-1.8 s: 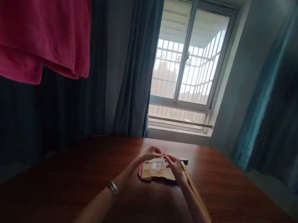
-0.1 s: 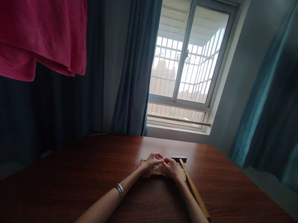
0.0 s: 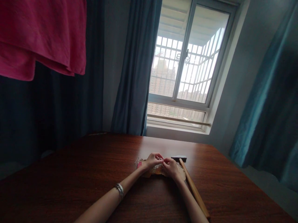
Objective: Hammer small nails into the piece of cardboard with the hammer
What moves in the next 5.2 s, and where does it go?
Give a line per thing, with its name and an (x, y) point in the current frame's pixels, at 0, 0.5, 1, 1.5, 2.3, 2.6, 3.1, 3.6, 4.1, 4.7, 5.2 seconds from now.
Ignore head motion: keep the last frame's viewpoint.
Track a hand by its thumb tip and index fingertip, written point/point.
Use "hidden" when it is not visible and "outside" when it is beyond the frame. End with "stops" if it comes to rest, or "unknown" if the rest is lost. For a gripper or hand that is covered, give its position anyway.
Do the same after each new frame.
wooden-handled hammer: (188, 177) (188, 177) (188, 176) (188, 174) (178, 172) (176, 173) (175, 174) (176, 173) (176, 173) (191, 173) (190, 175)
right hand: (164, 162)/(161, 163) (166, 162)/(163, 162) (195, 191)/(194, 182) (193, 189)/(192, 182) (188, 194)/(183, 185) (189, 197)/(183, 187) (187, 198)/(181, 186) (187, 197)/(181, 186) (189, 197)/(183, 186) (196, 188)/(197, 181) (195, 189)/(196, 181)

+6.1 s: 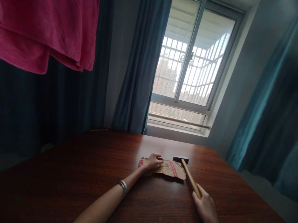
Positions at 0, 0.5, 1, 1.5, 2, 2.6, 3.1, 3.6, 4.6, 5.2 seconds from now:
small metal nail: hidden hidden hidden hidden hidden hidden (152, 151) (168, 156) (165, 159) (164, 159)
left hand: (163, 162)/(163, 162) (163, 162)/(163, 161) (164, 161)/(164, 152) (140, 160)/(136, 157) (140, 161)/(139, 159) (141, 160)/(139, 158) (152, 151)/(150, 153) (169, 157)/(167, 158) (160, 150)/(161, 152) (164, 157)/(163, 156)
right hand: (195, 192)/(196, 184) (196, 195)/(196, 191) (196, 193)/(201, 187) (183, 161)/(183, 159) (179, 160)/(177, 159) (179, 162)/(177, 161) (174, 159)/(172, 157) (170, 157)/(167, 156) (167, 158)/(165, 159) (166, 160)/(164, 160)

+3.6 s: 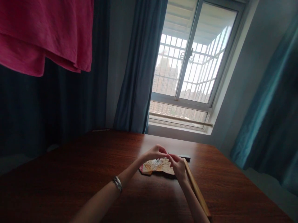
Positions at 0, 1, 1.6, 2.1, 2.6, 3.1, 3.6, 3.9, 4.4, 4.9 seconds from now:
wooden-handled hammer: (191, 177) (191, 177) (191, 177) (191, 177) (191, 177) (190, 175) (190, 167) (183, 163) (180, 165) (180, 166)
small metal nail: (168, 155) (165, 158) (164, 158) (165, 160) stops
left hand: (168, 156)/(167, 157) (159, 148)/(161, 151) (164, 156)/(164, 155) (165, 160)/(165, 158) stops
right hand: (170, 155)/(167, 155) (167, 157)/(165, 157) (166, 158)/(164, 159) (166, 161)/(164, 161) (167, 161)/(165, 160) (191, 176)/(191, 174) (189, 168)/(190, 173) (185, 167)/(184, 171) (182, 168)/(182, 175) (181, 169)/(182, 176)

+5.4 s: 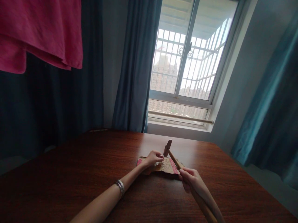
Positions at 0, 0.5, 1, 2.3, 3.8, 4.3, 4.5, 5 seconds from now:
wooden-handled hammer: (179, 168) (179, 168) (179, 168) (193, 173) stops
left hand: (164, 160)/(164, 159) (164, 160)/(163, 159) (164, 160)/(164, 159) (150, 159)/(153, 152) (153, 170)/(155, 158) (153, 172)/(157, 159) stops
right hand: (181, 170)/(181, 177) (181, 170)/(182, 177) (181, 170)/(181, 176) (192, 175)/(191, 172) (192, 168)/(190, 161) (168, 165)/(166, 156) (167, 165)/(166, 159) (168, 167)/(166, 161)

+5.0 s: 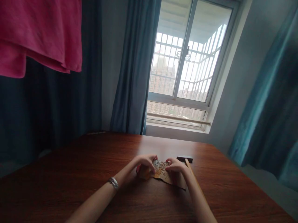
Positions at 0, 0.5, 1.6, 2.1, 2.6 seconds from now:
left hand: (154, 173)/(158, 162) (154, 169)/(158, 162) (151, 166)/(156, 162) stops

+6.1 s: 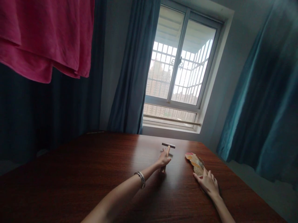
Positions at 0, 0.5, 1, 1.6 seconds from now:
wooden-handled hammer: (166, 156) (129, 142) (123, 144) (123, 144)
torn printed cardboard piece: (197, 167) (166, 161) (133, 159) (127, 157)
left hand: (171, 159)/(168, 149) (129, 148)/(130, 140) (119, 151)/(120, 144) (118, 150)/(121, 143)
right hand: (195, 174)/(205, 169) (170, 172)/(174, 162) (139, 173)/(142, 158) (135, 166)/(135, 154)

